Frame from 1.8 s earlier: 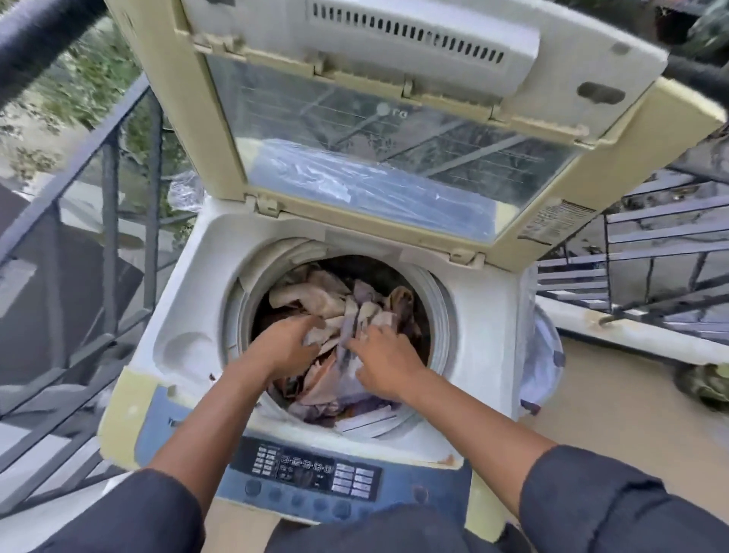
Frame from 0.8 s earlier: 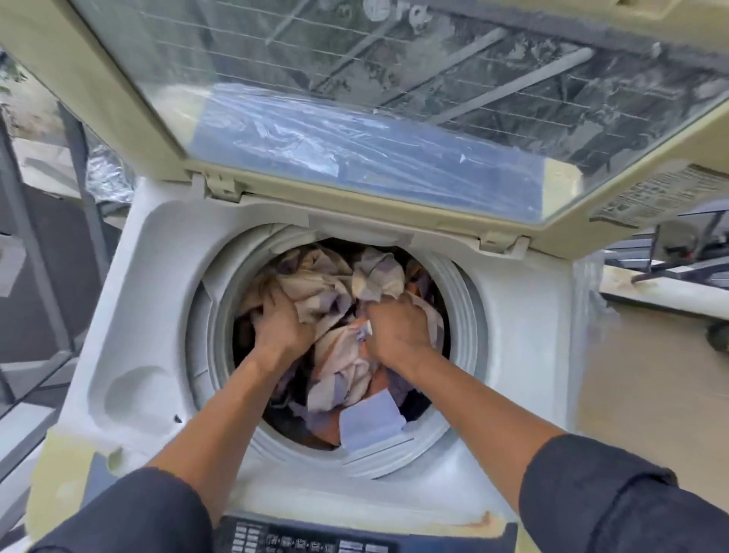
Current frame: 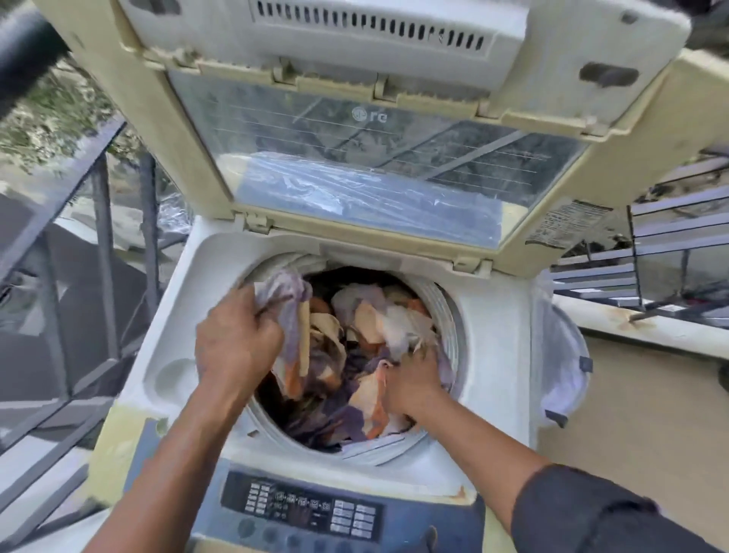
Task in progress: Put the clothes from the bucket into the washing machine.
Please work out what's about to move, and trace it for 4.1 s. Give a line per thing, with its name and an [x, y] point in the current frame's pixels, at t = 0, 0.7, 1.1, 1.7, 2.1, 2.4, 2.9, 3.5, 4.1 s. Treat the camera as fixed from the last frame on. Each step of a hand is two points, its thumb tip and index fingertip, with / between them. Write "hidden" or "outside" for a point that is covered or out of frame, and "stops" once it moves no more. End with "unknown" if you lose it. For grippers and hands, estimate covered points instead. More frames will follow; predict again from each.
orange, cream and purple patterned cloth: [342, 359] [360, 362] stops
large beige cloth: hidden [518, 357] [518, 357] [518, 357] [518, 357] [512, 350] [498, 354] [573, 329] [700, 374]
left hand: [264, 312]/[259, 316] [372, 398]/[380, 380] [562, 408]/[569, 398] [590, 394]/[586, 391] [528, 377]/[523, 371] [505, 369]/[504, 362] [496, 373]/[499, 365] [549, 358]/[551, 341] [659, 345]/[652, 348]
right hand: [386, 404]/[394, 370] [410, 405]/[404, 399] [585, 432]/[574, 421] [622, 415]/[609, 408] [540, 384]/[535, 384] [512, 369]/[517, 363] [504, 366]/[503, 365] [553, 353]/[549, 356] outside/[728, 335]

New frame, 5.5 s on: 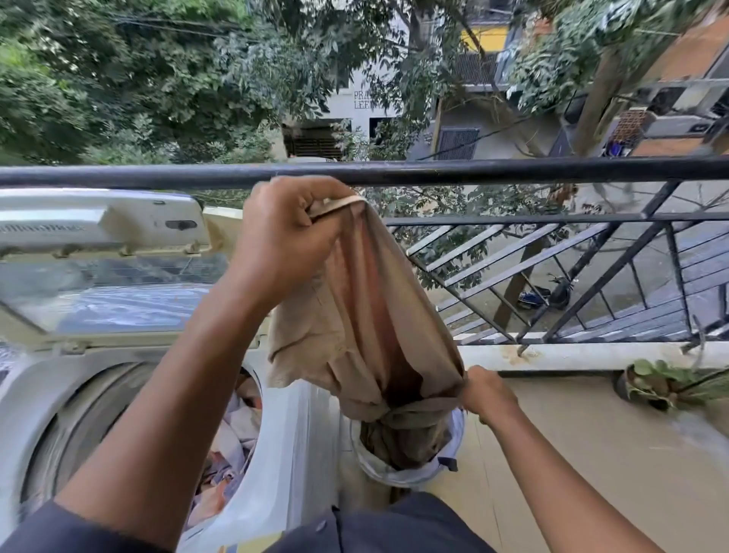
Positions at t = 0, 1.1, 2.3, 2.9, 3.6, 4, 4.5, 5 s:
large beige cloth: [370, 336] [392, 391] [383, 328] [406, 332] [385, 349] [382, 336] [397, 331] [387, 330]
left hand: [356, 201]/[356, 205] [399, 308]/[394, 326] [347, 173]/[356, 195] [413, 279]/[387, 250] [359, 218]/[340, 249] [339, 206]/[338, 236] [359, 285]/[366, 245] [323, 214]/[348, 212]
right hand: [469, 390]/[468, 390] [437, 327]/[444, 326] [442, 382]/[446, 384] [472, 260]/[470, 277] [421, 351]/[444, 345] [463, 380]/[458, 386] [450, 246]/[437, 286] [463, 292]/[474, 304]

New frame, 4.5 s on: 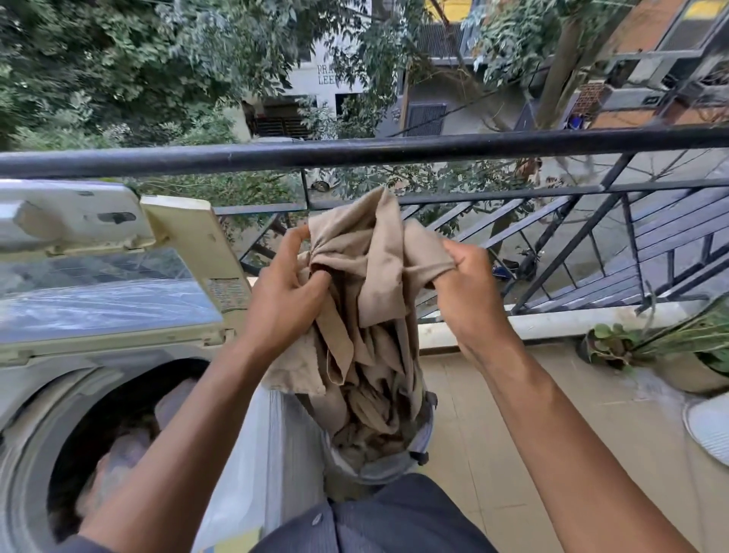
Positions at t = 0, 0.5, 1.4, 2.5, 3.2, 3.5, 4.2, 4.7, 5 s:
large beige cloth: [364, 319] [354, 319] [330, 321] [374, 351] [372, 361] [362, 355] [341, 313] [368, 322] [356, 346]
left hand: [323, 274]/[327, 231] [276, 201]/[302, 197] [259, 189]/[284, 189] [212, 214]/[211, 258] [363, 283]/[377, 269] [343, 238]/[354, 253] [300, 166]/[310, 186] [281, 213]/[282, 249] [314, 240]/[324, 248]
right hand: [413, 229]/[403, 270] [430, 274]/[442, 286] [396, 383]/[396, 387] [514, 269]/[547, 288] [360, 240]/[386, 276] [354, 294]/[386, 268] [383, 393]/[397, 404] [511, 146]/[488, 175] [431, 181]/[420, 213]

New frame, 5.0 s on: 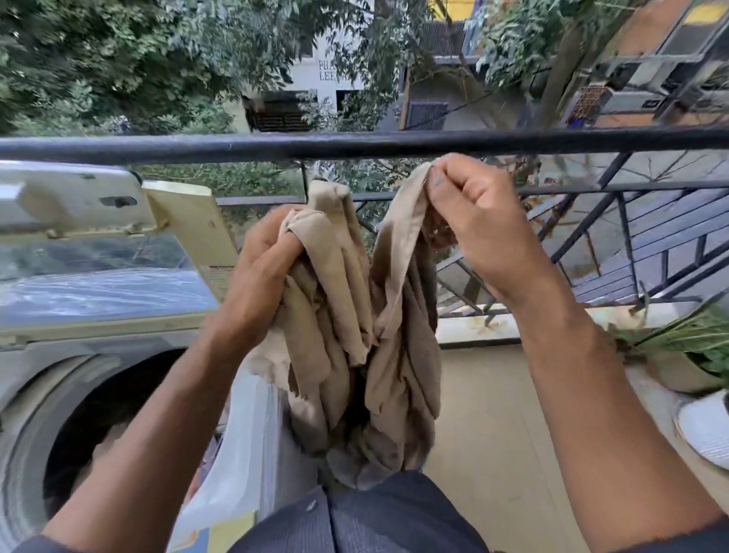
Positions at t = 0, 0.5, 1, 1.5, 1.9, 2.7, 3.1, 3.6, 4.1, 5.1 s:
large beige cloth: [353, 331] [345, 333] [324, 307] [367, 317] [350, 329] [360, 342] [354, 332] [339, 314] [345, 291] [349, 311]
left hand: [314, 227]/[323, 235] [311, 222]/[324, 244] [270, 178]/[280, 204] [338, 261]/[346, 245] [339, 266]/[349, 266] [323, 282]/[331, 282] [351, 345]/[360, 324] [333, 258]/[321, 268] [339, 218]/[326, 220] [344, 256]/[333, 227]
right hand: [429, 170]/[418, 202] [407, 334]/[386, 322] [412, 360]/[410, 364] [465, 153]/[434, 156] [410, 262]/[379, 218] [451, 315]/[445, 326] [386, 259]/[364, 260] [388, 329]/[384, 303] [411, 368]/[413, 370] [396, 268]/[380, 245]

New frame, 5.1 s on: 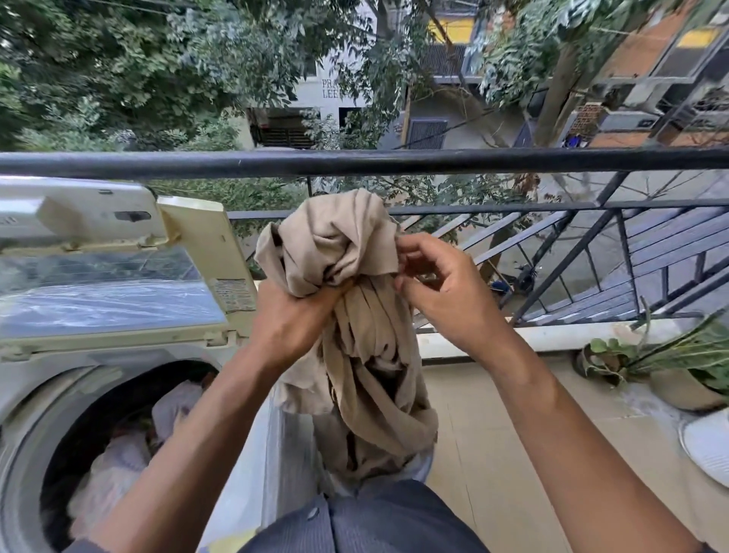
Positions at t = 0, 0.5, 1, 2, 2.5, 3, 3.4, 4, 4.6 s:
large beige cloth: [355, 325] [337, 295] [356, 333] [334, 304] [327, 297] [360, 320] [357, 325] [368, 331] [358, 328]
left hand: [352, 271]/[342, 242] [328, 227]/[314, 201] [327, 267]/[306, 252] [318, 238]/[288, 216] [314, 235]/[289, 209] [315, 259]/[305, 238] [260, 239]/[262, 251] [259, 253]/[261, 276] [386, 296]/[363, 269]
right hand: [402, 283]/[387, 260] [398, 375]/[402, 375] [449, 292]/[442, 302] [413, 322]/[410, 307] [450, 362]/[447, 369] [452, 214]/[463, 248] [480, 212]/[466, 229] [535, 245]/[530, 244] [351, 242]/[349, 275]

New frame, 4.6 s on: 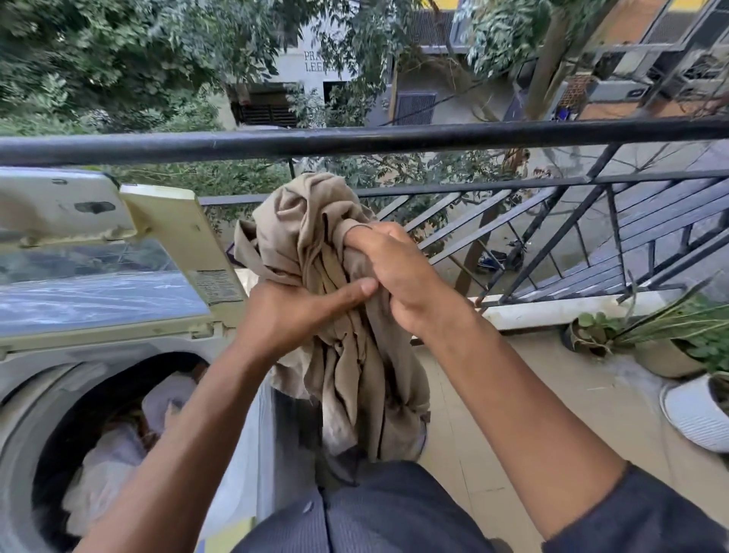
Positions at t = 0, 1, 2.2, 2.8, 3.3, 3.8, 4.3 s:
large beige cloth: [344, 319] [364, 316] [353, 305] [344, 315] [339, 329] [366, 309] [320, 263]
left hand: [371, 286]/[347, 256] [398, 314]/[383, 267] [322, 242]/[291, 229] [308, 230]/[272, 218] [304, 243]/[273, 258] [385, 276]/[357, 250] [307, 203]/[275, 183]
right hand: [333, 229]/[333, 264] [393, 286]/[371, 255] [458, 218]/[450, 233] [444, 314]/[444, 314] [461, 315]/[465, 324] [352, 211]/[333, 199] [394, 411]/[408, 352]

